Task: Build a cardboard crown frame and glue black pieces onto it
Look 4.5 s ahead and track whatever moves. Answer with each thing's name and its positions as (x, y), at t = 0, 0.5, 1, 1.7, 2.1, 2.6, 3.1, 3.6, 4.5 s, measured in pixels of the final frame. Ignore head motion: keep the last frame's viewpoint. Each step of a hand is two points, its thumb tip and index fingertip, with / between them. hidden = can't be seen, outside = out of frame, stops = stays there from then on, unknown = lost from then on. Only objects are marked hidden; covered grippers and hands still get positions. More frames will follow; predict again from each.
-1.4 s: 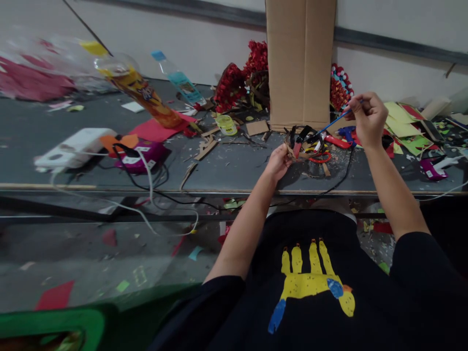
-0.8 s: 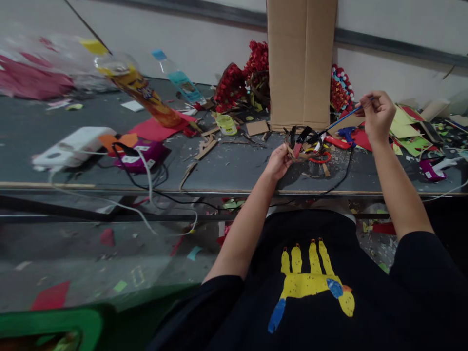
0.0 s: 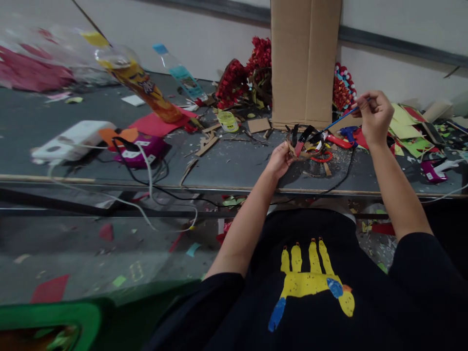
thin blue paintbrush: (344, 117) (348, 118) (341, 124) (336, 126) (337, 128) (337, 129) (328, 132) (331, 131) (336, 129)
right hand: (360, 98)/(358, 99) (374, 100)/(368, 101) (355, 112)/(350, 107) (350, 114)/(347, 112) (355, 117)/(351, 112) (355, 118)/(351, 113) (343, 120)/(342, 118) (346, 122)/(345, 118) (351, 120)/(349, 117)

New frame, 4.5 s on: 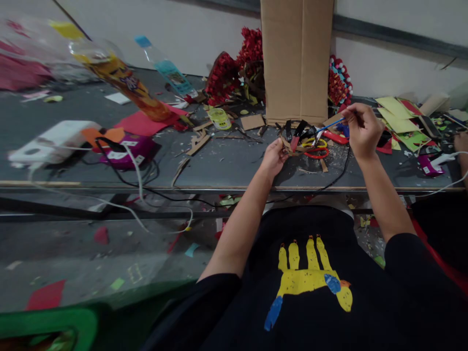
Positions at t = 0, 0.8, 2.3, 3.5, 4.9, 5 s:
thin blue paintbrush: (332, 124) (332, 128) (336, 128) (344, 128) (340, 131) (333, 134)
right hand: (346, 114)/(345, 110) (350, 117)/(349, 113) (357, 117)/(356, 117) (358, 120)/(362, 111) (353, 124)/(356, 122) (346, 128)/(348, 125)

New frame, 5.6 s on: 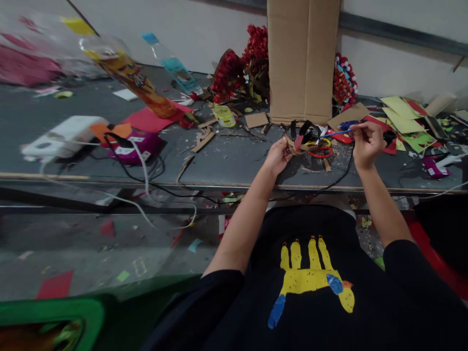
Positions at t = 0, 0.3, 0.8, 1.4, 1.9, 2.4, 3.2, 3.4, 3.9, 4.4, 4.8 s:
right hand: (353, 129)/(355, 125) (360, 127)/(361, 124) (355, 129)/(355, 127) (365, 125)/(363, 123) (364, 121)/(363, 120) (353, 122)/(352, 121) (348, 125)/(347, 123) (351, 123)/(349, 121) (349, 125)/(348, 122) stops

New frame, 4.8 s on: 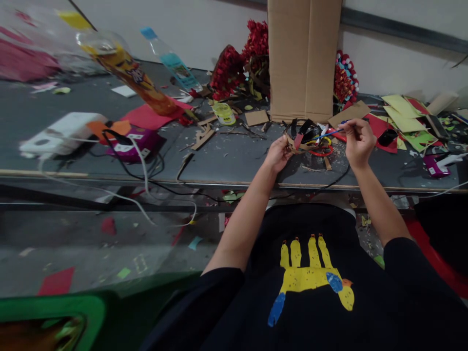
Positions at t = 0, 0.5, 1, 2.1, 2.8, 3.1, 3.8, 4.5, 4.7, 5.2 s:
thin blue paintbrush: (333, 131) (337, 130) (338, 130) (336, 131) (340, 127) (342, 126) (341, 129) (339, 130) (336, 132) (351, 127)
right hand: (347, 126)/(346, 122) (350, 126)/(348, 122) (351, 125)/(349, 120) (349, 129)/(347, 125) (356, 122)/(354, 118) (359, 120)/(358, 116) (360, 122)/(359, 121) (361, 123)/(359, 121) (354, 124)/(352, 122) (372, 121)/(371, 124)

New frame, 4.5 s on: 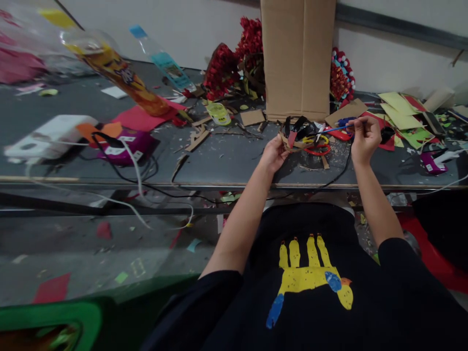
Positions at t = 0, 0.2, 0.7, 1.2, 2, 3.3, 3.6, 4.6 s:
thin blue paintbrush: (337, 129) (334, 131) (349, 125) (345, 134) (339, 134) (344, 135) stops
cardboard crown frame with black strips: (300, 135) (302, 135) (302, 137) (302, 141) stops
right hand: (359, 121)/(357, 119) (351, 123)/(349, 120) (370, 119)/(369, 122) (361, 132)/(359, 136) (349, 135)/(351, 137) (356, 135)/(356, 137) (362, 135)/(362, 138) (362, 134)/(362, 137)

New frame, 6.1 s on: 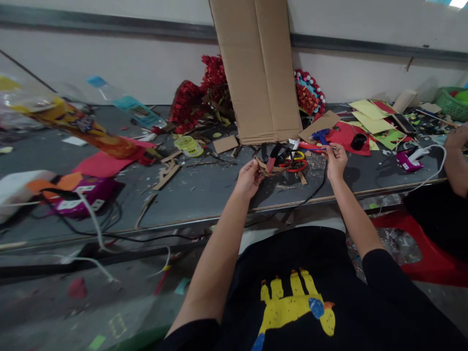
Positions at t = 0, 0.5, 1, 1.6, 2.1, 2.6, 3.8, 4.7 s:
thin blue paintbrush: (316, 148) (314, 147) (314, 148) (315, 148) (318, 148) (317, 148) (312, 153) (305, 159)
right hand: (328, 145)/(330, 146) (324, 147)/(326, 146) (324, 147)/(325, 146) (326, 146)/(327, 146) (330, 145)/(330, 145) (327, 145)/(327, 145) (328, 150)/(327, 149) (319, 155)/(318, 154)

